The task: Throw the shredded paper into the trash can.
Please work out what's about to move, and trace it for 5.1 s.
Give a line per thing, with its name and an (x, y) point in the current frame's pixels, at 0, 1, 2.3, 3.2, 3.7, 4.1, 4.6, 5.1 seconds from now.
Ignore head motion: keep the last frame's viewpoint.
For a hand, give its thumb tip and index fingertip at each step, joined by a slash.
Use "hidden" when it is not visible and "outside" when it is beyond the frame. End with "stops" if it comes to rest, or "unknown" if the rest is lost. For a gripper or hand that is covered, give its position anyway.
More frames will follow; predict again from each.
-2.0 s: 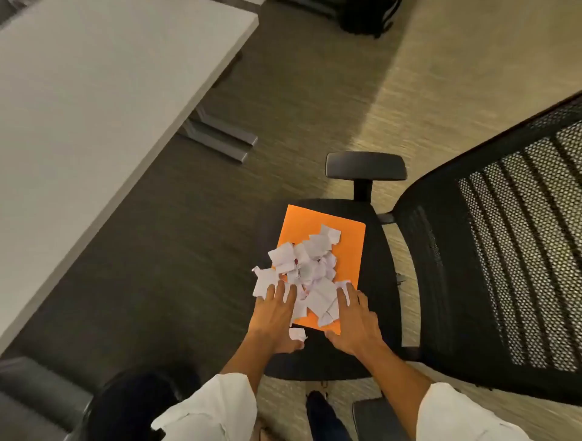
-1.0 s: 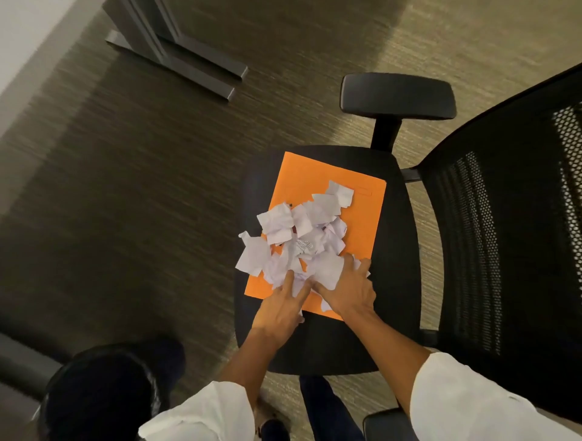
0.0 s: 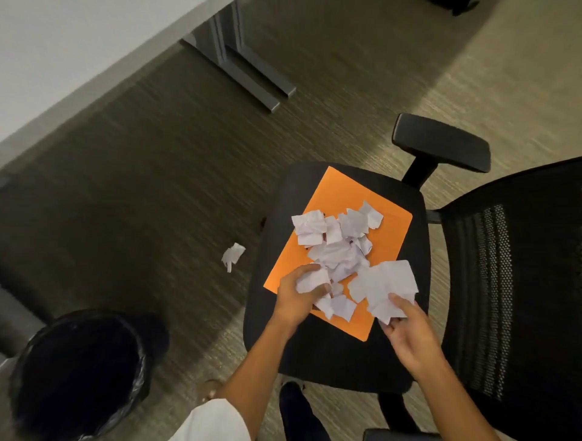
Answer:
small handful of paper scraps: (313, 280) (310, 286) (82, 357) (116, 337) stops
large bunch of paper scraps: (346, 255) (332, 258) (314, 256) (334, 245) (336, 244) (340, 247) (362, 244) (333, 227)
left hand: (330, 285)/(323, 269) (312, 288)/(304, 271) (22, 396)/(53, 391) (327, 277)/(318, 213) (333, 266)/(340, 220) (320, 249)/(334, 230) (327, 241)/(321, 219) (259, 253)/(241, 238)
right hand: (386, 297)/(389, 285) (328, 295)/(330, 279) (324, 260)/(324, 260) (337, 255)/(369, 217) (331, 268)/(347, 214) (354, 254)/(352, 233) (386, 254)/(382, 261) (317, 246)/(317, 242)

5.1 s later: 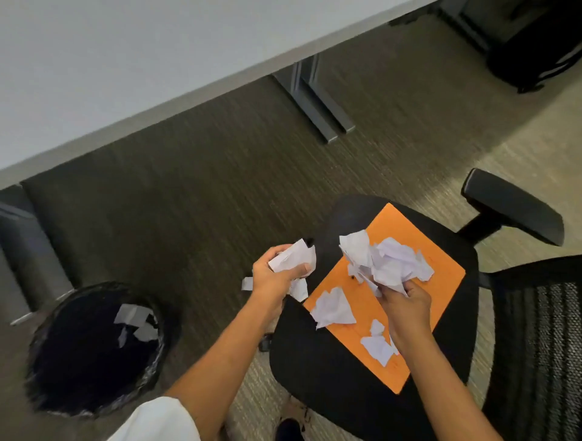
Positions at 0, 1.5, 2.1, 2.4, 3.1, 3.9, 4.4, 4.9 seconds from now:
large bunch of paper scraps: (377, 262) (127, 334) stops
handful of paper scraps: hidden (377, 297) (377, 297) (377, 297) (353, 314) (371, 279) (366, 270) (371, 273)
left hand: (310, 269)/(295, 250) outside/(12, 376) (147, 288)/(168, 300) (278, 276)/(269, 278) (335, 317)/(343, 297) (355, 270)/(362, 269) (359, 268)/(357, 266) (352, 272)/(357, 274)
right hand: (371, 275)/(374, 272) (32, 359)/(86, 333) (209, 282)/(224, 281) (319, 261)/(328, 264) (361, 345)/(394, 305) (414, 287)/(426, 282) (417, 271)/(422, 267) (412, 270)/(416, 255)

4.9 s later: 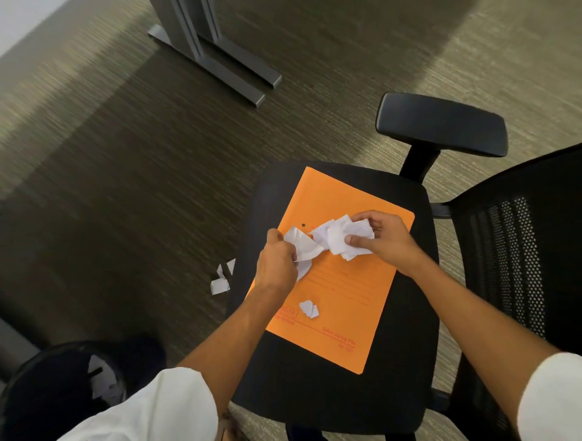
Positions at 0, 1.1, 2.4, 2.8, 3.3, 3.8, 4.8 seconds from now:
handful of paper scraps: (331, 241) (319, 257) (307, 263) (306, 252) (269, 260) (255, 277) (102, 391)
left hand: (288, 260)/(292, 261) (306, 245)/(282, 228) (301, 270)/(297, 249) (296, 260)/(296, 252) (250, 275)/(249, 269) (223, 302)/(223, 293) outside/(13, 440)
right hand: (346, 240)/(349, 221) (335, 260)/(340, 246) (300, 267)/(309, 258) (295, 255)/(305, 244) (300, 280)/(317, 270) (248, 284)/(242, 278) outside/(44, 394)

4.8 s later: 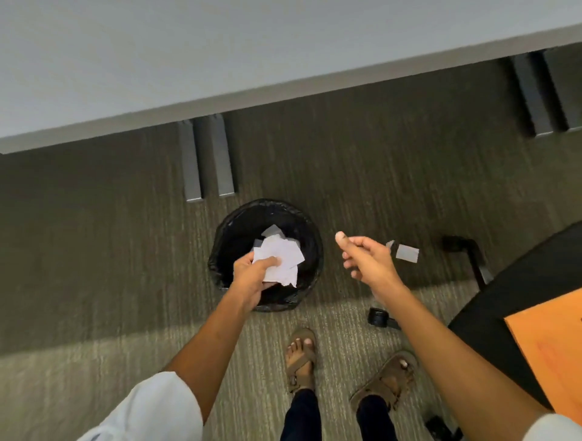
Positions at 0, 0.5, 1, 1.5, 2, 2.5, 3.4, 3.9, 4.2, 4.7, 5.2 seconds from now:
handful of paper scraps: (279, 259) (266, 240) (273, 249) stops
ragged white paper scrap: (389, 246) (389, 246) (389, 246) (389, 246) (389, 246) (389, 246) (386, 251) (385, 257) (389, 254) (421, 217) (375, 219)
rectangular white paper scrap: (407, 254) (407, 254) (407, 254) (407, 254) (407, 254) (407, 254) (399, 251) (408, 257) (410, 252) (418, 220) (370, 215)
left hand: (281, 263)/(276, 253) (236, 242)/(244, 250) (258, 241)/(261, 251) (331, 262)/(329, 267) (378, 273)/(372, 271) (363, 259)/(367, 247) (373, 262)/(390, 256) (374, 264)/(385, 254) (387, 250)/(386, 250) (416, 221)/(424, 216) (374, 220)/(371, 213)
right hand: (337, 235)/(340, 246) (330, 216)/(303, 231) (355, 227)/(330, 240) (392, 266)/(403, 270) (415, 254)/(440, 256) (409, 243)/(420, 252) (389, 254)/(396, 252) (404, 259)/(409, 262) (412, 256)/(411, 257) (420, 223)/(431, 221) (475, 197)/(415, 199)

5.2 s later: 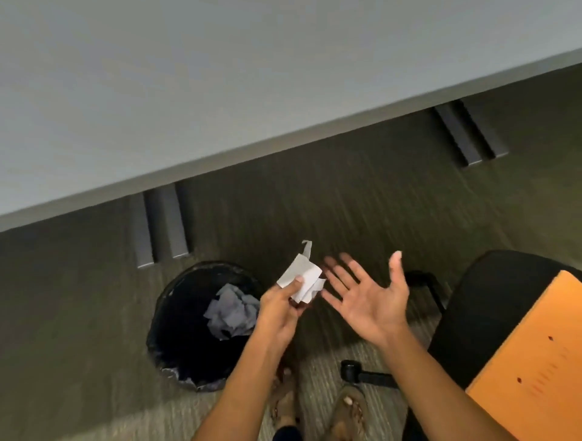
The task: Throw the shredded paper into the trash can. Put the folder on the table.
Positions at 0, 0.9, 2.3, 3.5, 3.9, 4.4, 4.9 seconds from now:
orange folder: (541, 368) (541, 368) (491, 360) (497, 174) (485, 37) outside outside
left hand: (303, 282)/(302, 273) (111, 365)/(184, 349) (539, 369)/(503, 353) outside unknown
right hand: (387, 251)/(339, 256) (273, 309)/(236, 316) outside outside unknown

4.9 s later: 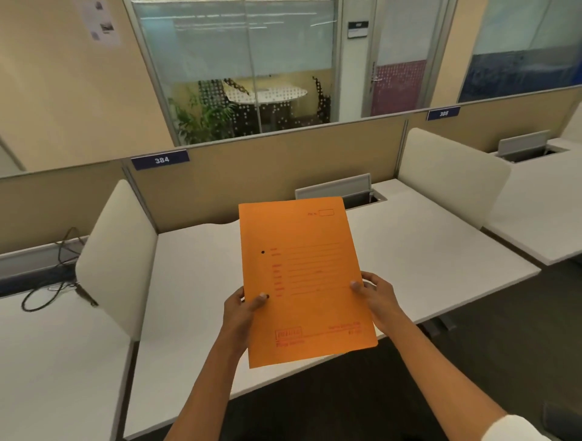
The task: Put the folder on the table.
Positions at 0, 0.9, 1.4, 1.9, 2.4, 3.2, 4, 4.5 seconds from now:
orange folder: (304, 278) (281, 239) (284, 219) (281, 221) (282, 226) (280, 223) (277, 218) (277, 218)
left hand: (268, 289)/(264, 283) (251, 254)/(247, 254) (260, 239)/(254, 238) (257, 241)/(249, 236) (267, 246)/(259, 241) (279, 261)/(269, 244) (275, 252)/(266, 236) (275, 251)/(265, 235)
right hand: (348, 279)/(354, 273) (320, 239)/(327, 234) (314, 231)/(318, 221) (310, 233)/(306, 225) (308, 237)/(305, 232) (295, 253)/(292, 237) (289, 245)/(289, 232) (289, 242)/(288, 230)

